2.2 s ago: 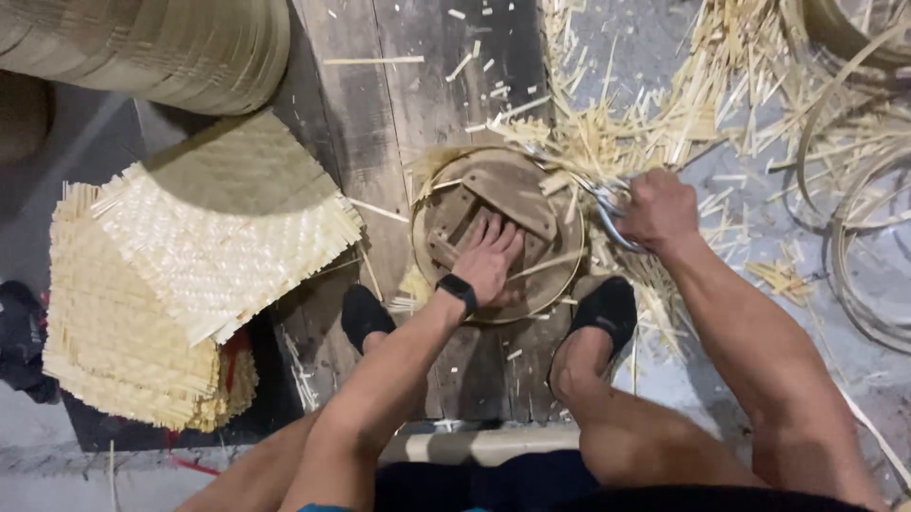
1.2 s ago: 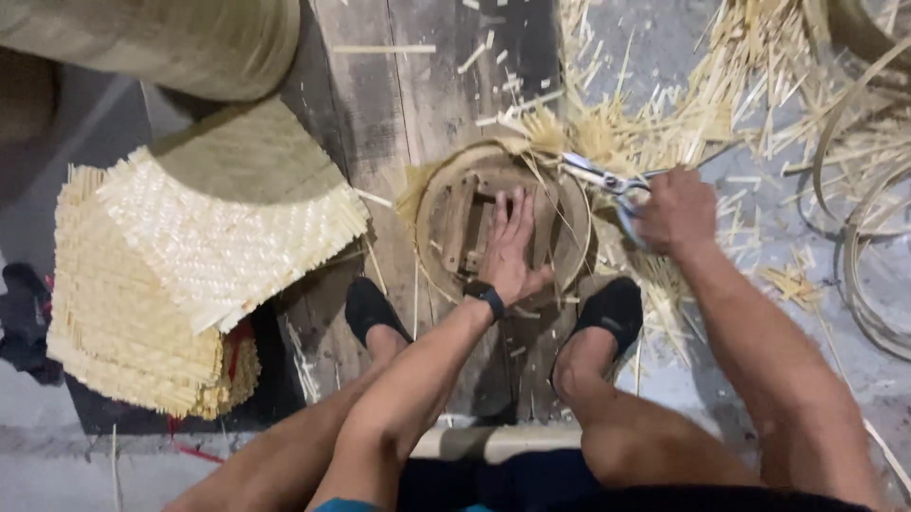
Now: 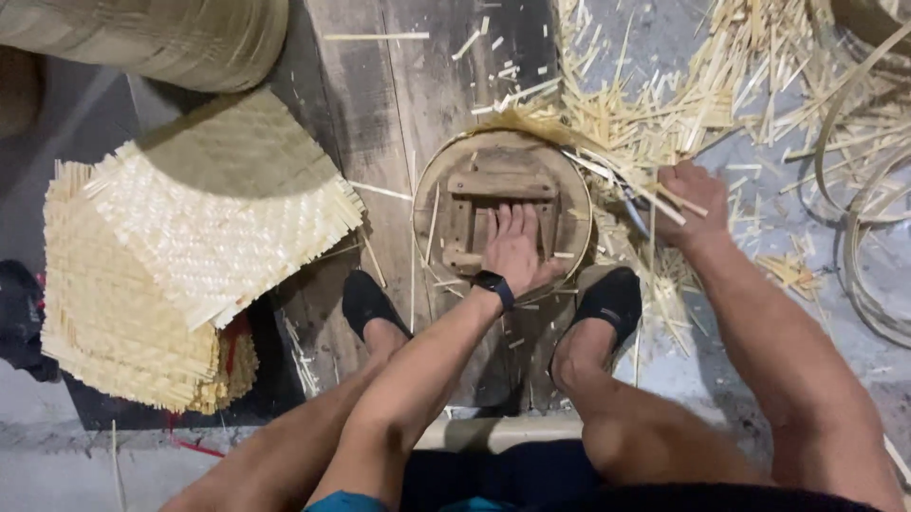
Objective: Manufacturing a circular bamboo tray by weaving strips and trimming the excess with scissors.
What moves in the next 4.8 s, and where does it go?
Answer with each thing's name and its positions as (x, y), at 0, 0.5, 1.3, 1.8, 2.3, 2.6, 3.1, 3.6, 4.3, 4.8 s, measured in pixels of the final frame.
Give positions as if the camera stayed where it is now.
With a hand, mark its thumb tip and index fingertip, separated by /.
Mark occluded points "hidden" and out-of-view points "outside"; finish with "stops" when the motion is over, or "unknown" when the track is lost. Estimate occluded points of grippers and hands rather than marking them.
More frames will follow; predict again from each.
large metal scissors: (633, 192) (606, 179) (710, 141) (717, 172) stops
round wooden mold: (503, 218) (516, 228) (510, 223) (510, 239) (510, 239) (510, 239) (516, 233) (521, 195) (598, 214) (587, 232)
round woven bamboo tray: (503, 215) (516, 228) (511, 223) (513, 237) (508, 237) (509, 235) (516, 228) (523, 188) (580, 161) (411, 151)
left hand: (563, 268)/(524, 208) (536, 298)/(542, 233) (499, 296)/(529, 255) (543, 150)/(532, 149) (480, 142)/(473, 148) (438, 185)/(432, 186) (431, 247)/(436, 247) (475, 267)/(472, 272) (500, 258)/(487, 213) (276, 148)/(306, 176)
right hand: (625, 201)/(658, 195) (641, 184)/(666, 183) (690, 173)/(730, 174) (593, 224)/(599, 223) (647, 232)/(643, 221) (656, 186)/(656, 181) (598, 252)/(595, 255) (594, 239)/(598, 243) (669, 194)/(617, 172) (657, 228)/(609, 206)

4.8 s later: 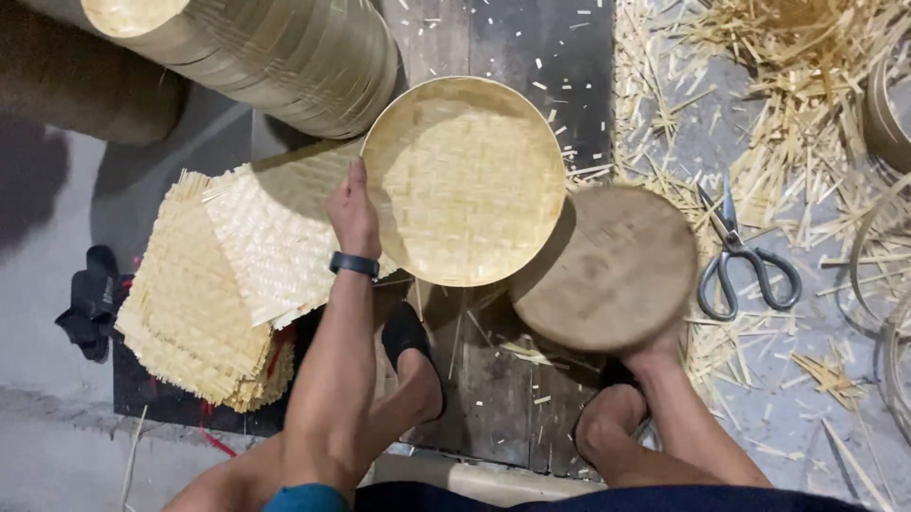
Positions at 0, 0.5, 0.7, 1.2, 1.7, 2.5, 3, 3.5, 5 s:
round wooden mold: (605, 267) (576, 256) (564, 251) (535, 239) (535, 239) (535, 239) hidden hidden hidden
round woven bamboo tray: (463, 182) (529, 232) (531, 232) outside outside hidden hidden hidden hidden
woven bamboo mat: (292, 230) (292, 230) (292, 230) (292, 230) (292, 230) (315, 212) (514, 215) (571, 241) (549, 233)
left hand: (355, 162)/(372, 190) (474, 192)/(464, 181) (588, 315)/(585, 277) (343, 111)/(363, 101) (163, 9)/outside (359, 265)/(355, 227) (495, 309)/(516, 278) (480, 245)/(460, 245) (476, 239)/(459, 241)
right hand: (669, 281)/(628, 258) (616, 329)/(613, 331) (619, 331)/(624, 339) (629, 332)/(629, 332) (637, 338)/(637, 340) (637, 333)/(638, 333) (679, 261)/(637, 261) (637, 272)/(652, 267) (818, 255)/(897, 242)

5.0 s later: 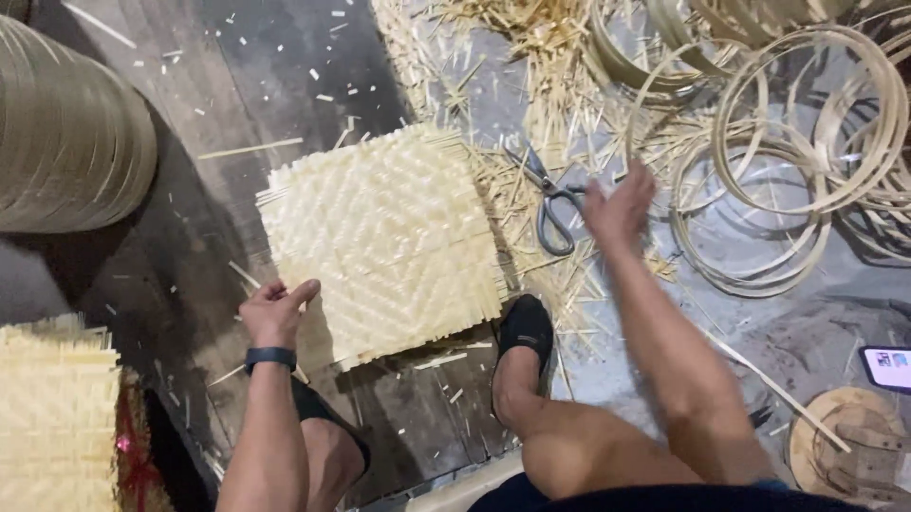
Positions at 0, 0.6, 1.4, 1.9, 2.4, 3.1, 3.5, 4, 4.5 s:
thin bamboo hoop: (809, 121) (601, 87) (450, 255) (422, 201) (360, 191) (359, 195) (390, 213) (395, 200) (404, 209)
left hand: (312, 281)/(296, 290) (402, 197)/(346, 122) (288, 184)/(307, 219) (267, 206)/(288, 230) (217, 222)/(242, 248) (254, 244)/(276, 261) (277, 245)/(294, 233) (313, 232)/(309, 231) (321, 245)/(311, 238)
right hand: (587, 186)/(626, 159) (728, 47)/(707, 111) (510, 106)/(545, 155) (559, 153)/(541, 113) (531, 185)/(518, 137) (503, 226)/(485, 260) (487, 186)/(485, 165) (478, 178)/(481, 162) (483, 179)/(489, 169)

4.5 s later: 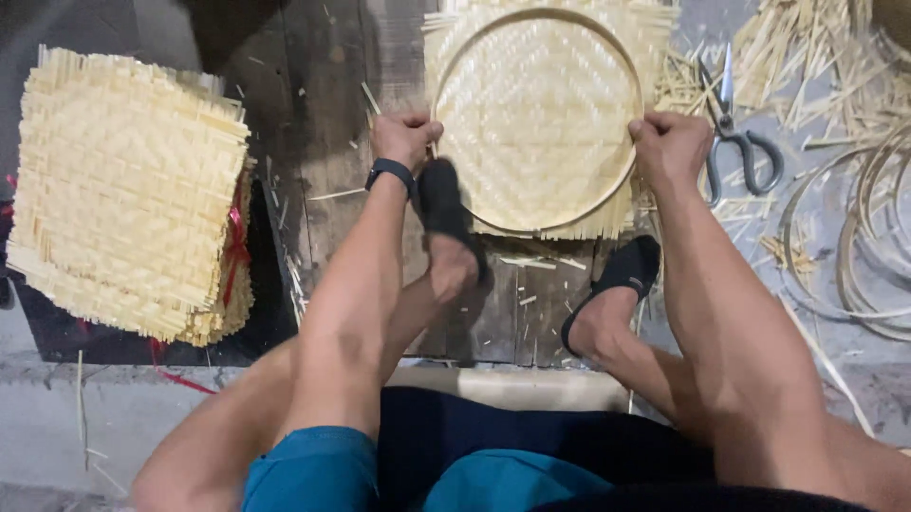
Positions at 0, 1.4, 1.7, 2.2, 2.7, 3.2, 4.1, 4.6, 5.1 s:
woven bamboo mat: (541, 117) (541, 117) (541, 117) (541, 117) (528, 133) (527, 167) (529, 109) (510, 135) (518, 107)
thin bamboo hoop: (538, 121) (531, 126) (533, 136) (535, 135) (531, 154) (528, 180) (525, 114) (508, 137) (517, 110)
left hand: (436, 127)/(428, 117) (432, 90)/(414, 91) (428, 129)/(421, 127) (491, 62)/(481, 38) (524, 45)/(524, 52) (519, 50)/(511, 62) (455, 57)/(448, 82) (429, 70)/(424, 81) (425, 92)/(416, 88)
right hand: (636, 121)/(647, 113) (635, 95)/(652, 82) (642, 96)/(645, 89) (484, 228)/(497, 180) (512, 152)/(509, 129) (584, 42)/(584, 60) (623, 47)/(609, 72) (629, 78)/(629, 89) (681, 138)/(690, 141)

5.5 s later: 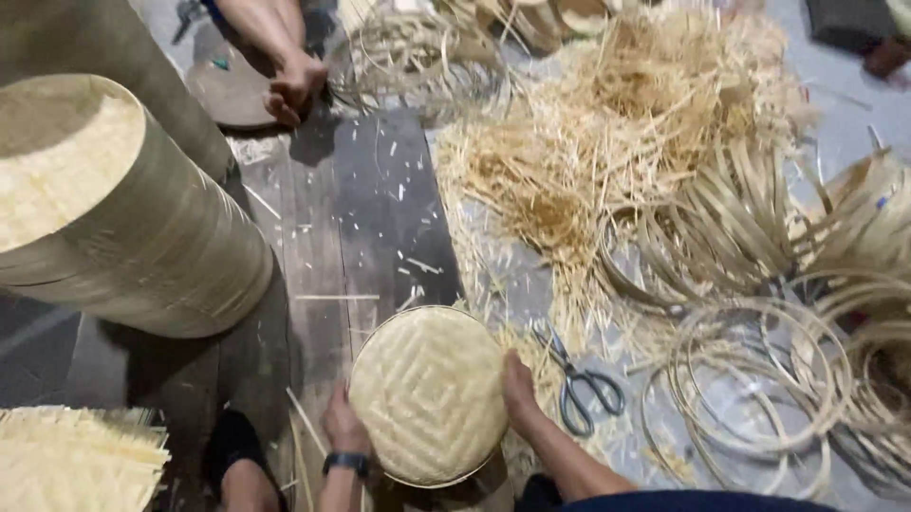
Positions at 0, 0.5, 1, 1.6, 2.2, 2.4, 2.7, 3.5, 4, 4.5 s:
large metal scissors: (571, 373) (571, 373) (582, 346) (572, 402) (523, 381) (538, 384) (526, 367) (516, 345) (526, 353) (539, 345)
round wooden mold: hidden (465, 379) (454, 402) (444, 398) (448, 413) (447, 419) (448, 404) (448, 389) (440, 394) (434, 398)
woven bamboo mat: (428, 394) (465, 382) (454, 401) (443, 397) (448, 412) (447, 419) (448, 404) (448, 388) (440, 393) (434, 397)
thin bamboo hoop: (428, 395) (465, 382) (454, 401) (443, 397) (448, 412) (447, 419) (448, 404) (448, 388) (440, 393) (434, 397)
left hand: (340, 377)/(359, 380) (377, 352)/(372, 353) (490, 378)/(434, 344) (492, 400)/(459, 354) (495, 429)/(472, 371) (490, 442)/(481, 379) (485, 453)/(489, 391) (499, 434)/(466, 379) (462, 457)/(464, 391) (455, 431)/(432, 379)
right hand: (514, 345)/(496, 357) (550, 355)/(546, 353) (586, 386)/(616, 353) (570, 420)/(596, 416) (539, 401)/(561, 388) (549, 399)/(568, 391) (545, 387)/(564, 378) (540, 373)/(559, 366) (546, 372)/(558, 361) (546, 367)/(563, 358)

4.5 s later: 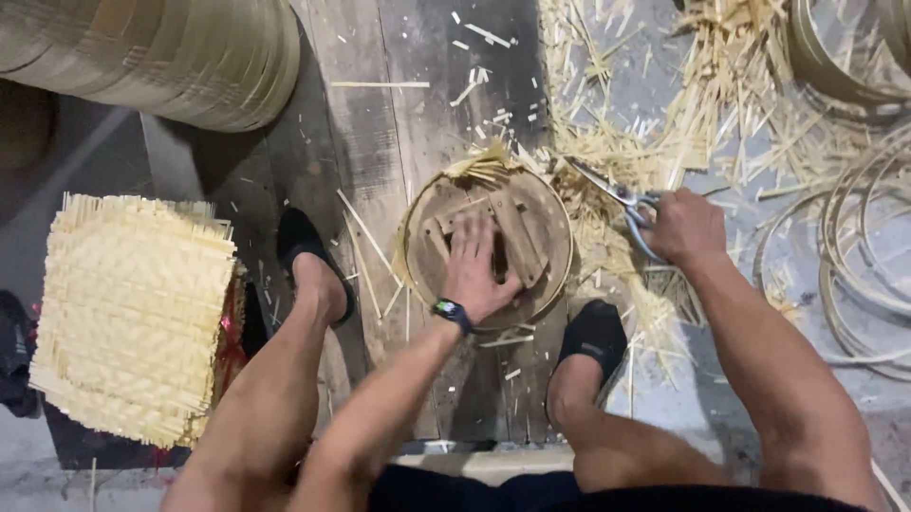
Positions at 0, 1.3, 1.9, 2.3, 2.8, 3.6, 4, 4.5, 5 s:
large metal scissors: (626, 198) (599, 216) (597, 212) (611, 225) (582, 210) (661, 199) stops
round wooden mold: (487, 246) (492, 255) (490, 251) (489, 249) (490, 261) (488, 274) (488, 274) (496, 259) (497, 244)
woven bamboo mat: (487, 246) (492, 255) (490, 251) (489, 249) (490, 261) (488, 275) (488, 274) (496, 258) (497, 243)
thin bamboo hoop: (487, 246) (492, 255) (490, 251) (489, 249) (490, 261) (488, 275) (488, 274) (496, 258) (497, 243)
left hand: (507, 282)/(486, 227) (510, 306)/(520, 241) (538, 292)/(502, 233) (518, 309)/(509, 241) (490, 326)/(514, 262) (507, 180)/(498, 182) (504, 173)/(502, 178) (413, 249)/(409, 249) (470, 321)/(459, 321)
right hand: (628, 222)/(653, 212) (610, 228)/(635, 222) (593, 236)/(632, 227) (604, 237)/(638, 226) (585, 233)/(628, 214) (565, 252)/(571, 246) (563, 247)/(573, 251) (575, 268)/(576, 259) (575, 275)/(578, 282)

